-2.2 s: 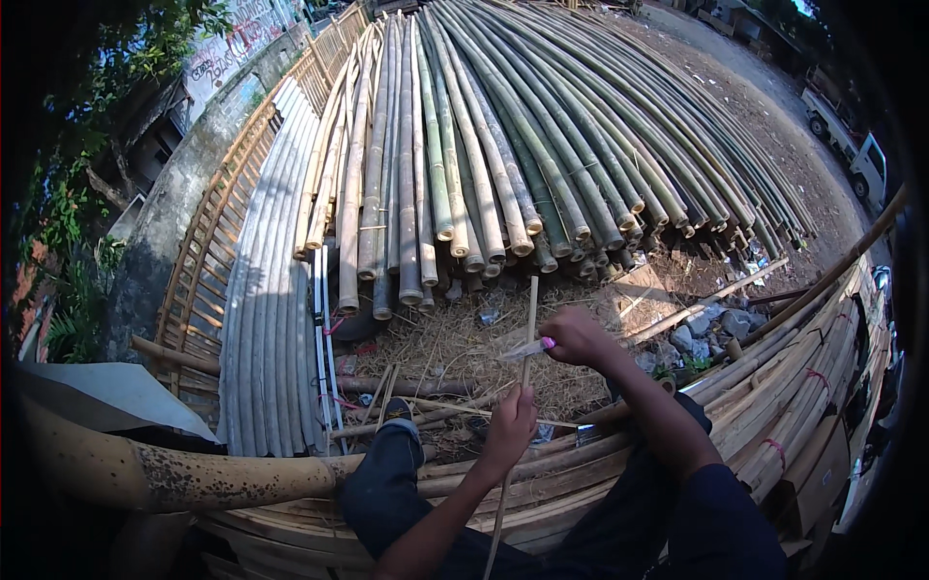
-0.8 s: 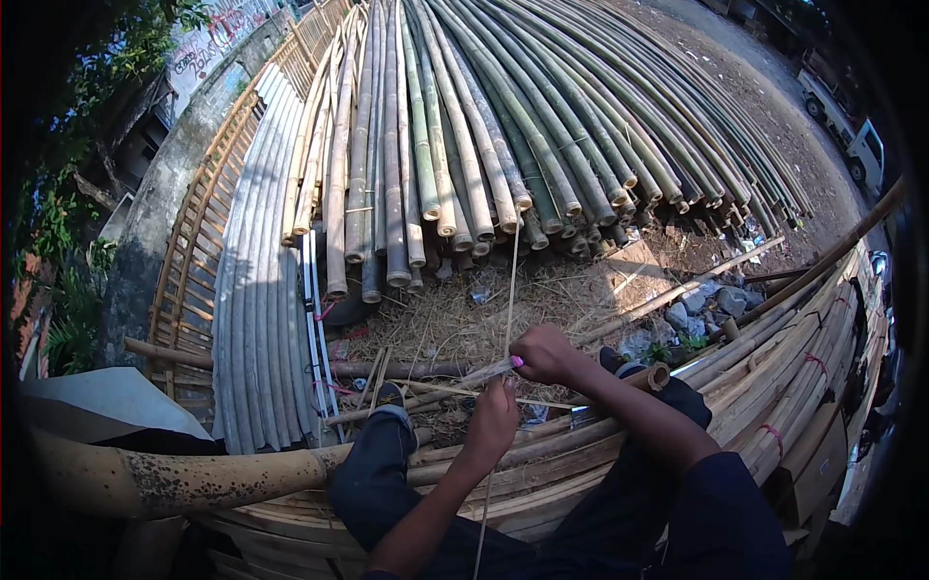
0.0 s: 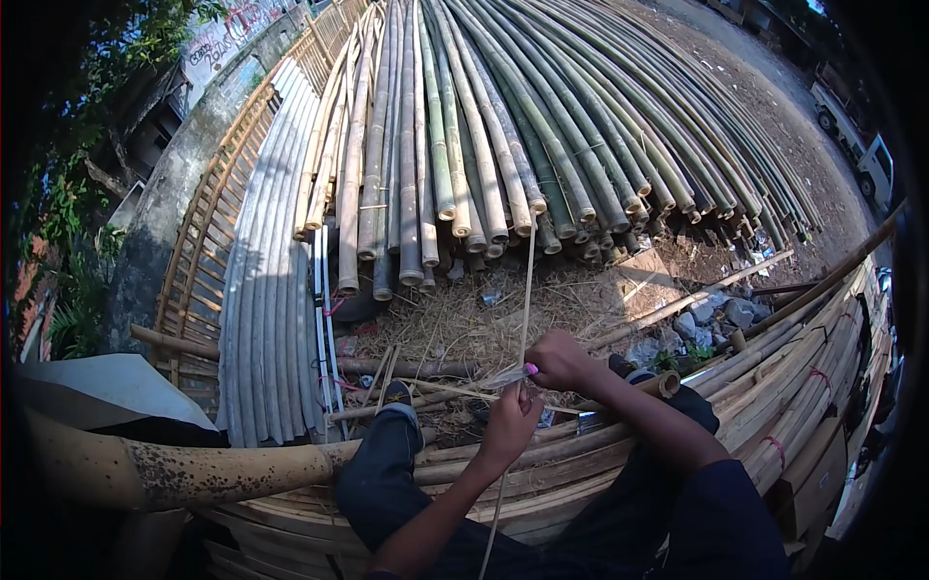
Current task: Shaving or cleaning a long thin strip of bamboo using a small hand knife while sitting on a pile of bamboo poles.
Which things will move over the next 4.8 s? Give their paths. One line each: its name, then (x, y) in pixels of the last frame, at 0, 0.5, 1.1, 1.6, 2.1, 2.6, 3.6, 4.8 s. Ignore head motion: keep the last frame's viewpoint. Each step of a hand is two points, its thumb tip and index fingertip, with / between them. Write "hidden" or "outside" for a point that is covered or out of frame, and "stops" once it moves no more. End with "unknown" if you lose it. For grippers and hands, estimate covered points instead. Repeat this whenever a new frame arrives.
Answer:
long thin bamboo strip: (520, 377) (532, 375) (552, 376) (524, 375) (539, 374) (548, 365) (537, 355) (553, 358)
small pink-handled knife: (518, 374) (550, 299) (615, 255) (525, 370) (552, 295) (622, 247) (545, 330) (568, 289)
left hand: (539, 390)/(526, 394) (550, 402)/(531, 407) (556, 393)/(558, 405) (520, 375)/(529, 393) (534, 386)/(540, 405) (539, 383)/(545, 402) (544, 398)/(536, 405) (547, 402)/(538, 406)
right hand: (531, 368)/(540, 362) (558, 303)/(567, 308) (605, 260)/(612, 275) (536, 359)/(547, 353) (563, 299)/(573, 301) (605, 254)/(608, 275) (561, 318)/(570, 323) (575, 301)/(584, 305)

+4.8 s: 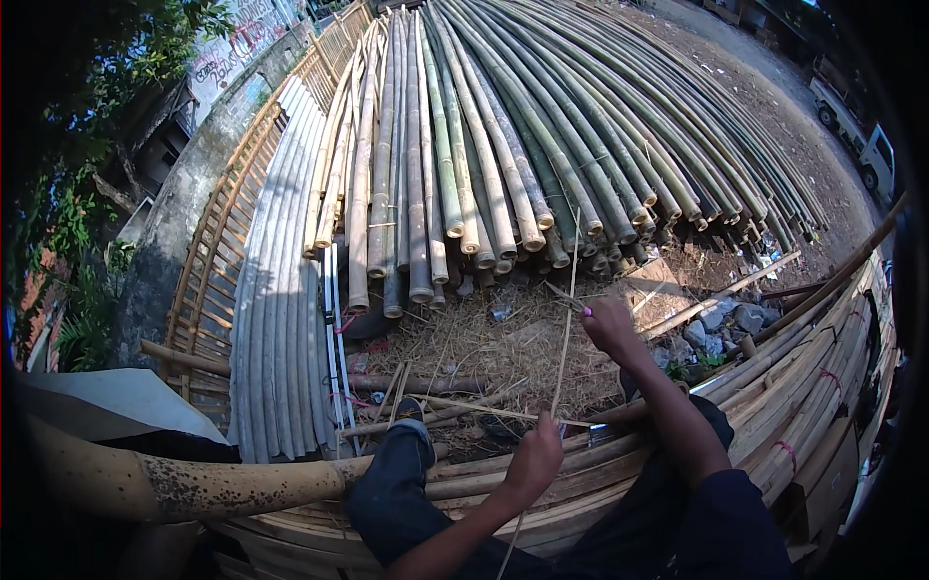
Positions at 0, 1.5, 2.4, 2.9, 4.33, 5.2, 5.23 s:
long thin bamboo strip: (562, 374) (546, 378) (578, 387) (545, 385) (549, 362) (560, 366) (556, 367)
small pink-handled knife: (576, 304) (557, 338) (664, 254) (558, 393) (554, 351) (588, 317) (579, 327)
left hand: (556, 417)/(548, 422) (553, 400)/(546, 404) (574, 415)/(578, 426) (545, 398)/(544, 421) (551, 390)/(546, 407) (572, 414)/(557, 422) (571, 410)/(555, 416)
right hand: (583, 316)/(593, 320) (569, 334)/(581, 335) (646, 265)/(650, 278) (556, 376)/(568, 375) (553, 357)/(563, 352) (593, 311)/(604, 317) (582, 330)/(594, 333)

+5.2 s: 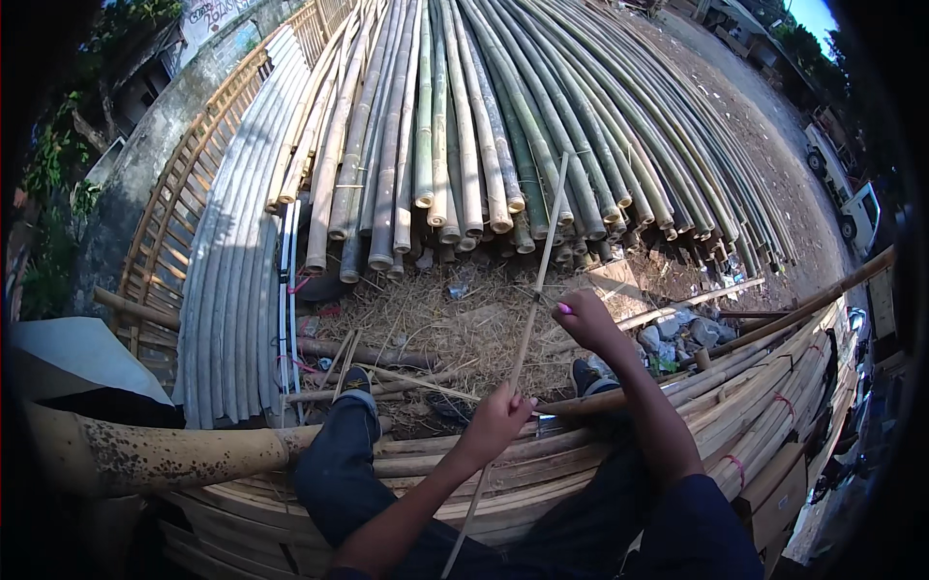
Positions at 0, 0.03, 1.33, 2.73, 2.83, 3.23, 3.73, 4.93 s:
long thin bamboo strip: (523, 351) (518, 351) (507, 422) (464, 467) (463, 467) (502, 477) (455, 468) (578, 464)
small pink-handled knife: (555, 304) (544, 314) (651, 238) (497, 385) (457, 441) (535, 316) (444, 477) (540, 292)
left hand: (531, 401)/(514, 408) (530, 397)/(513, 402) (492, 488)/(488, 497) (452, 500)/(459, 520) (451, 495)/(459, 517) (475, 521)/(479, 542) (446, 490)/(453, 514) (511, 528)/(511, 546)
right hand: (560, 299)/(571, 307) (547, 317)/(558, 321) (631, 244)/(635, 257) (507, 393)/(518, 394) (480, 440)/(489, 435) (526, 337)/(533, 344) (466, 471)/(476, 460) (529, 308)/(535, 321)

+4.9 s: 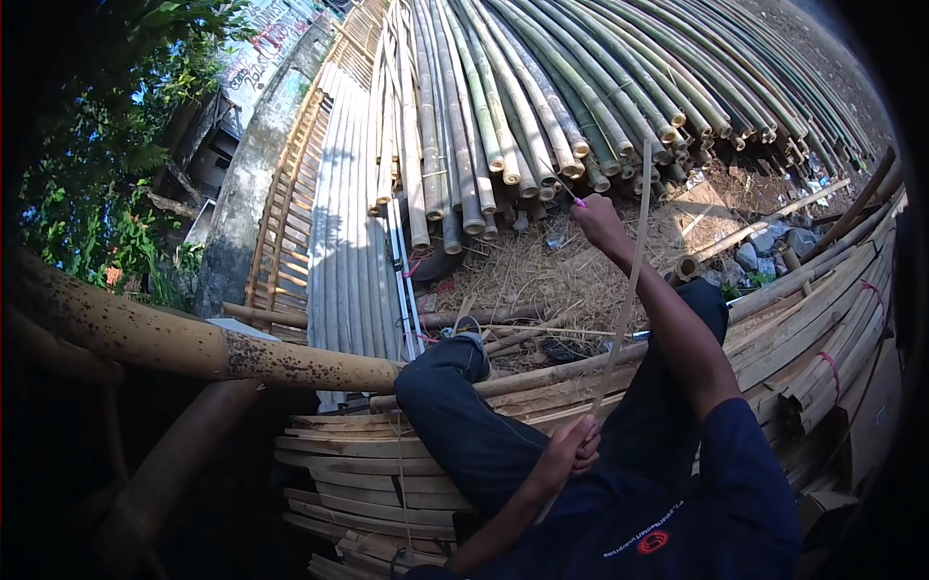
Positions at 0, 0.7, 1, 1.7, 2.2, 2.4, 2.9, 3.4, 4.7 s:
long thin bamboo strip: (621, 331) (509, 338) (559, 324) (515, 324) (581, 333) (545, 334) (516, 338) (524, 328) (516, 337)
small pink-handled knife: (572, 196) (508, 352) (574, 203) (514, 342) (590, 182) (568, 221) (511, 346) (560, 244) (518, 266)
left hand: (566, 400)/(568, 422) (509, 363)/(518, 385) (544, 386)/(547, 409) (511, 354)/(521, 376) (554, 392)/(555, 413) (536, 385)/(540, 407) (514, 366)/(523, 386) (520, 366)/(527, 387) (524, 381)/(532, 399)
right hand: (566, 210)/(577, 222) (521, 333)/(532, 327) (568, 213)/(580, 224) (529, 331)/(538, 324) (580, 195)/(587, 207) (570, 231)/(583, 237) (525, 327)/(533, 320) (554, 243)/(568, 252) (538, 265)/(550, 268)

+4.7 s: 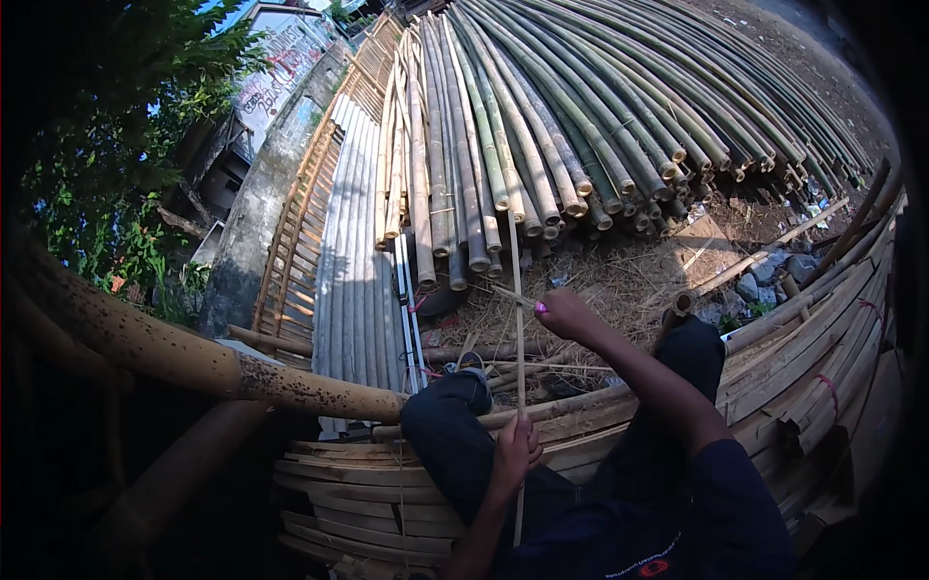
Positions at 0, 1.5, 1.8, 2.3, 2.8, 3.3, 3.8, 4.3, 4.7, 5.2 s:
small pink-handled knife: (525, 302) (537, 296) (509, 359) (502, 346) (551, 282) (504, 368) (534, 291) (528, 312) (499, 376) (499, 381)
left hand: (528, 412)/(535, 429) (511, 403)/(517, 421) (510, 391)/(518, 410) (516, 397)/(523, 419) (498, 395)/(504, 417) (505, 391)/(512, 410) (514, 393)/(517, 408) (505, 393)/(517, 410) (506, 395)/(514, 414) (504, 399)/(511, 416)
right hand: (544, 302)/(556, 304) (546, 301)/(554, 300) (523, 363)/(532, 355) (526, 329)/(534, 327) (549, 286)/(562, 295) (523, 344)/(531, 344) (527, 296)/(533, 318) (515, 312)/(527, 328) (518, 358)/(527, 355) (516, 373)/(525, 366)

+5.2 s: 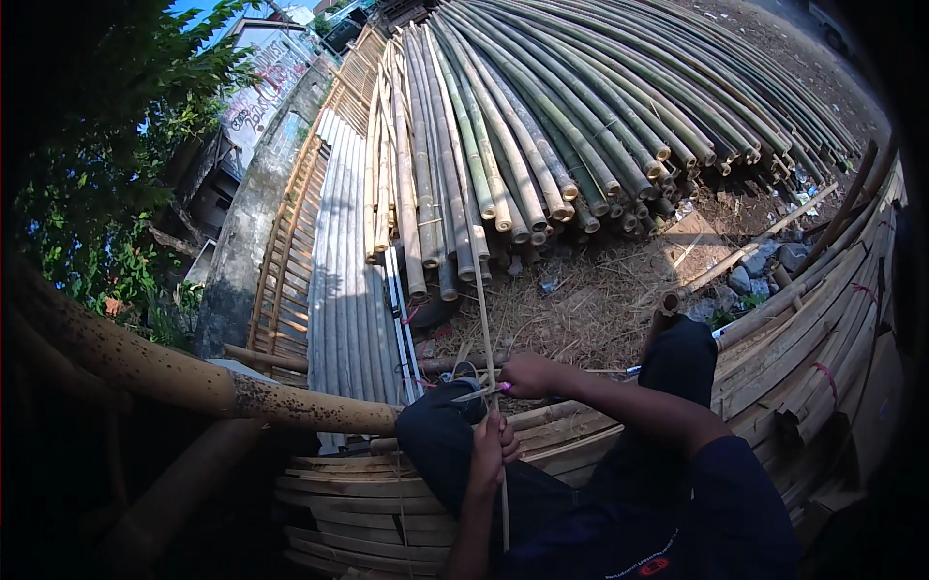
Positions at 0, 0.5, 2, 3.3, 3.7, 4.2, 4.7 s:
long thin bamboo strip: (492, 377) (499, 378) (531, 374) (511, 380) (515, 381) (504, 380) (493, 382)
small pink-handled knife: (489, 390) (494, 393) (537, 281) (516, 307) (504, 353) (498, 390) (493, 391)
left hand: (494, 408)/(502, 425) (501, 418)/(510, 433) (526, 420)/(533, 436) (510, 414)/(517, 427) (517, 416)/(523, 429) (507, 417)/(513, 431) (498, 421)/(502, 436)
right hand: (506, 382)/(515, 374) (511, 380)/(523, 374) (541, 296)/(551, 299) (528, 318)/(536, 319) (524, 352)/(534, 348) (516, 370)/(526, 367) (512, 370)/(523, 368)

